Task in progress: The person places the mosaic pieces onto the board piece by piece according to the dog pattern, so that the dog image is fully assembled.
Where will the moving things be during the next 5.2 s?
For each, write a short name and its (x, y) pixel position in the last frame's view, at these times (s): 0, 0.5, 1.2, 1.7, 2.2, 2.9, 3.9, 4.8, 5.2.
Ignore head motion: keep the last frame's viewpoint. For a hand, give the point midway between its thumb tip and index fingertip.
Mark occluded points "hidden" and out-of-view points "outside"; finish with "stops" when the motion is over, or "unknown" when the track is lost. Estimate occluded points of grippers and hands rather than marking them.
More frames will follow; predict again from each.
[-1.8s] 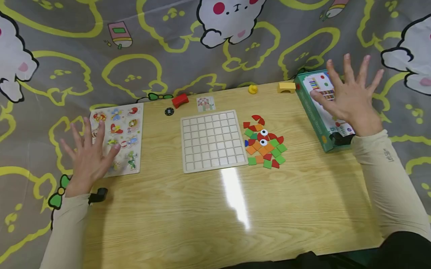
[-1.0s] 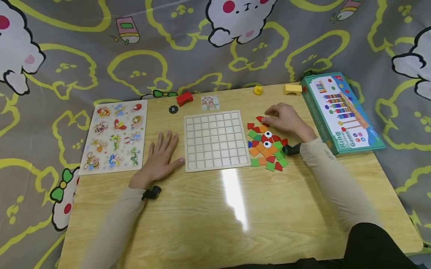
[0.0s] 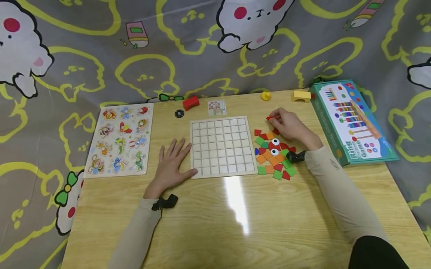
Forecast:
red quarter-circle mosaic piece: (270, 118) (268, 113) (211, 121) (202, 125) stops
orange square mosaic piece: (270, 136) (270, 136) (270, 136) (270, 136) (270, 136) (270, 136) (268, 126) (218, 117) (210, 124)
right hand: (278, 118) (275, 111) (219, 120) (211, 124) (210, 124) (266, 124) (273, 125) (225, 118) (216, 124)

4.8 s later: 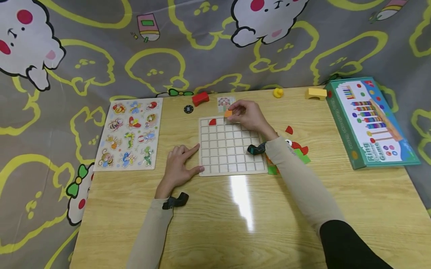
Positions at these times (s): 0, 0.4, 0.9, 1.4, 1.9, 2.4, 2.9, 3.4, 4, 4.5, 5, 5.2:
orange square mosaic piece: (228, 114) (220, 121) stops
red quarter-circle mosaic piece: (289, 130) (289, 130) (289, 130) (289, 130) (289, 129) (288, 127) (253, 108) (230, 117) (228, 121) stops
right hand: (235, 115) (226, 121) (232, 119) (291, 122) (297, 129) (293, 129) (258, 110) (235, 119) (235, 122) (241, 117) (284, 133) (294, 141)

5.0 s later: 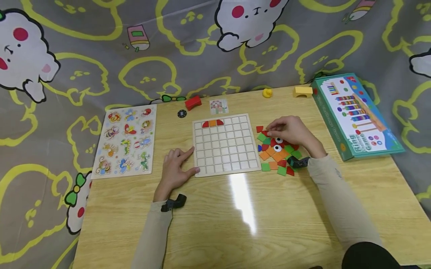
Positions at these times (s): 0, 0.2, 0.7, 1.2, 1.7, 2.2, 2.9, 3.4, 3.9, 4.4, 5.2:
red quarter-circle mosaic piece: (259, 129) (259, 129) (259, 129) (258, 128) (255, 122) (236, 116) (206, 123) (197, 130) stops
right hand: (273, 131) (283, 138) (286, 131) (264, 127) (259, 119) (243, 117) (214, 123) (203, 132) (203, 132) (232, 131) (266, 139)

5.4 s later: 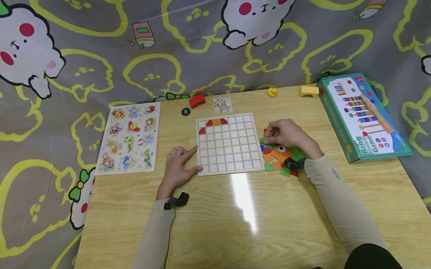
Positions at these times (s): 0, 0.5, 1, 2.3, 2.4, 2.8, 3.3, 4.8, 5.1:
green square mosaic piece: (264, 140) (252, 125) (218, 133) (203, 137) stops
red quarter-circle mosaic piece: (267, 132) (267, 132) (267, 132) (267, 132) (267, 132) (267, 132) (267, 132) (203, 144) (203, 144)
right hand: (272, 140) (257, 123) (224, 134) (217, 132) (226, 128) (269, 129) (274, 133) (210, 141) (211, 142)

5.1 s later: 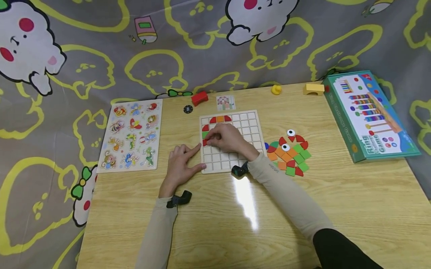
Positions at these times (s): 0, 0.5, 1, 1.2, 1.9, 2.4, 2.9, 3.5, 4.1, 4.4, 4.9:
round white eye piece: (291, 133) (291, 133) (291, 133) (291, 133) (293, 133) (290, 128) (279, 123) (265, 120) (246, 121) (241, 120) (227, 125)
right hand: (213, 141) (215, 140) (276, 128) (294, 129) (296, 133) (295, 126) (284, 120) (269, 119) (251, 120) (245, 120) (233, 125)

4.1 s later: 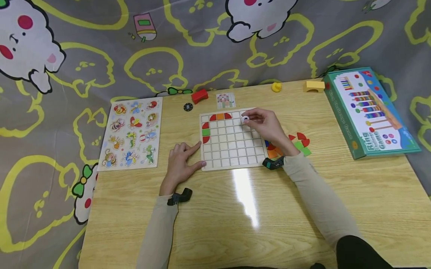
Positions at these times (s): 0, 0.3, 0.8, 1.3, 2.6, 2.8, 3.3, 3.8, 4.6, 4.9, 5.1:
round white eye piece: (246, 119) (241, 118) (228, 123) (217, 124) (213, 124) stops
round white eye piece: (286, 145) (286, 145) (286, 145) (286, 145) (286, 145) (286, 145) (285, 144) (285, 143) (243, 114) (232, 118) (229, 121)
right hand: (251, 118) (246, 118) (233, 123) (223, 125) (222, 124) (237, 123) (291, 144) (290, 144) (247, 116) (237, 120) (233, 122)

